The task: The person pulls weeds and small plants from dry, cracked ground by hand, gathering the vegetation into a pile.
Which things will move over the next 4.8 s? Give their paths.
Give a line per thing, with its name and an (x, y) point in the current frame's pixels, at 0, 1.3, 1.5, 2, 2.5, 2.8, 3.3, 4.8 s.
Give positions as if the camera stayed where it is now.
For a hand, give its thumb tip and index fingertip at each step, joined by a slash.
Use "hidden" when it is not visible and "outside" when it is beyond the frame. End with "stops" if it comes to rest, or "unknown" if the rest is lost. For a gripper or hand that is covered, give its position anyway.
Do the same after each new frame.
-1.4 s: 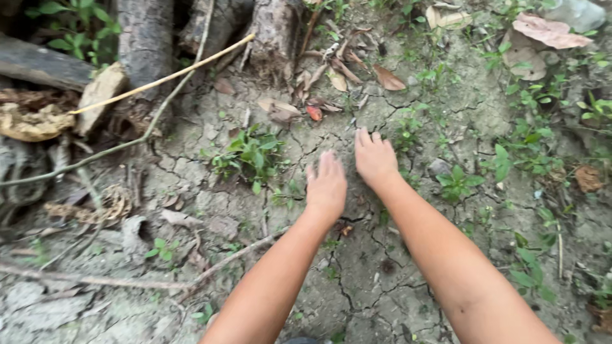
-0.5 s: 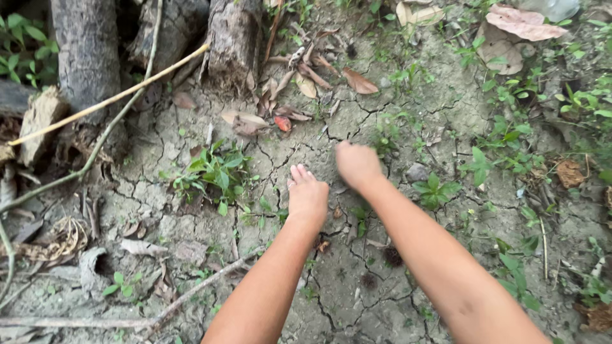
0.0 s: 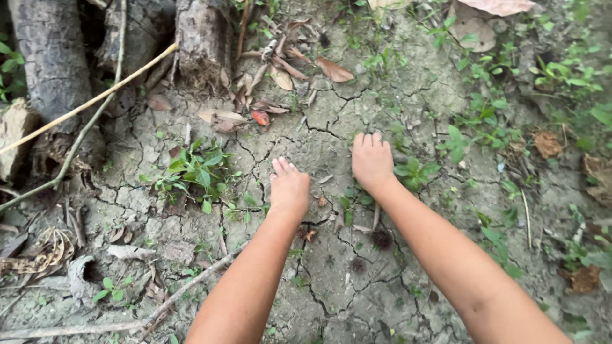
small thin-leaved weed: (394, 140) (258, 163) stops
left hand: (295, 184)/(289, 164) (296, 184)/(288, 165) (296, 187)/(291, 165) (296, 184)/(289, 164) (297, 185)/(289, 166) (297, 186)/(288, 167) (298, 186)/(290, 167) (292, 187)/(282, 154)
right hand: (352, 149)/(359, 141) (335, 143)/(359, 141) (367, 129)/(371, 136) (340, 174)/(357, 175) (327, 157)/(345, 159) (340, 145)/(347, 152) (325, 151)/(333, 155) (297, 102)/(316, 110)

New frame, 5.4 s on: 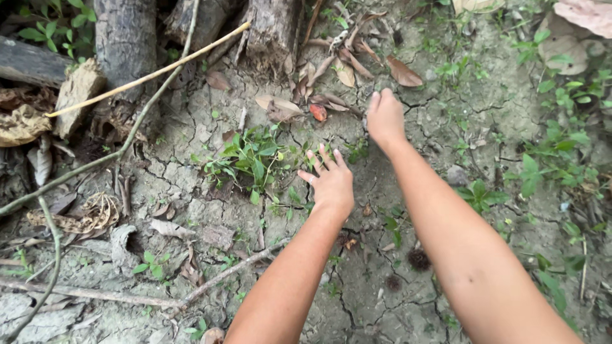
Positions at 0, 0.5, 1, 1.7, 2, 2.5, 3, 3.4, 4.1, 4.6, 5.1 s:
left hand: (337, 186)/(333, 151) (344, 219)/(335, 151) (343, 214)/(346, 161) (340, 217)/(332, 153) (345, 213)/(337, 168) (416, 187)/(411, 171) (382, 223)/(400, 172) (383, 231)/(401, 173) (385, 236)/(403, 173) (286, 182)/(275, 170) (348, 170)/(342, 151)
right hand: (376, 92)/(378, 101) (347, 149)/(353, 133) (302, 152)/(301, 127) (434, 177)/(434, 175) (441, 170)/(444, 167) (423, 211)/(423, 202) (417, 197)/(428, 202) (411, 201)/(420, 200) (433, 202)/(434, 202) (357, 183)/(355, 177) (426, 201)/(427, 172)

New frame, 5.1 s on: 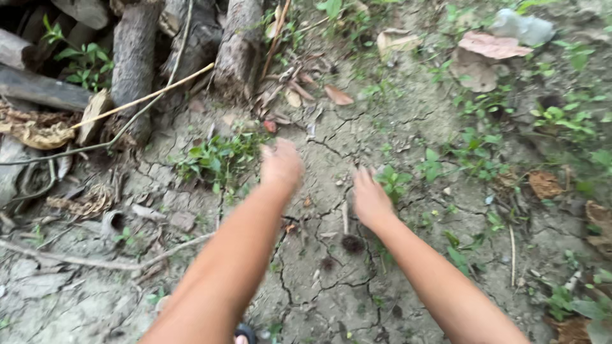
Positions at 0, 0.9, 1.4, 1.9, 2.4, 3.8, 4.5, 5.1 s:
broad-leaved seedling: (429, 165) (429, 165) (429, 165) (429, 165) (453, 181) hidden hidden hidden
leafy weed clump: (476, 154) (476, 154) (476, 154) (476, 154) (476, 154) (476, 154) (486, 173) (483, 162)
left hand: (291, 167)/(289, 153) (367, 197)/(364, 177) (364, 192)/(361, 176) (346, 214)/(361, 176) (361, 194)/(359, 178) (364, 192)/(366, 173) (387, 207)/(401, 190) (389, 206)/(403, 190)
right hand: (357, 193)/(355, 167) (389, 191)/(401, 202) (403, 190)/(406, 201) (443, 201)/(448, 199) (415, 184)/(417, 180) (424, 169)/(426, 168) (466, 181)/(469, 180) (461, 176)/(461, 164)

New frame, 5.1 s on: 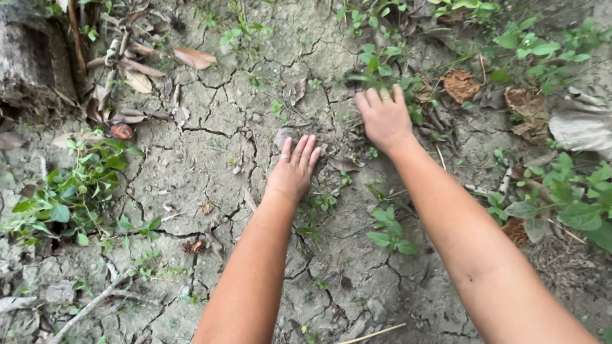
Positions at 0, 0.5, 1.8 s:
tuft of dry brown stems: (425, 96) (422, 98) (439, 85)
right hand: (371, 110)/(366, 96) (391, 107)/(393, 110) (440, 91)/(446, 81)

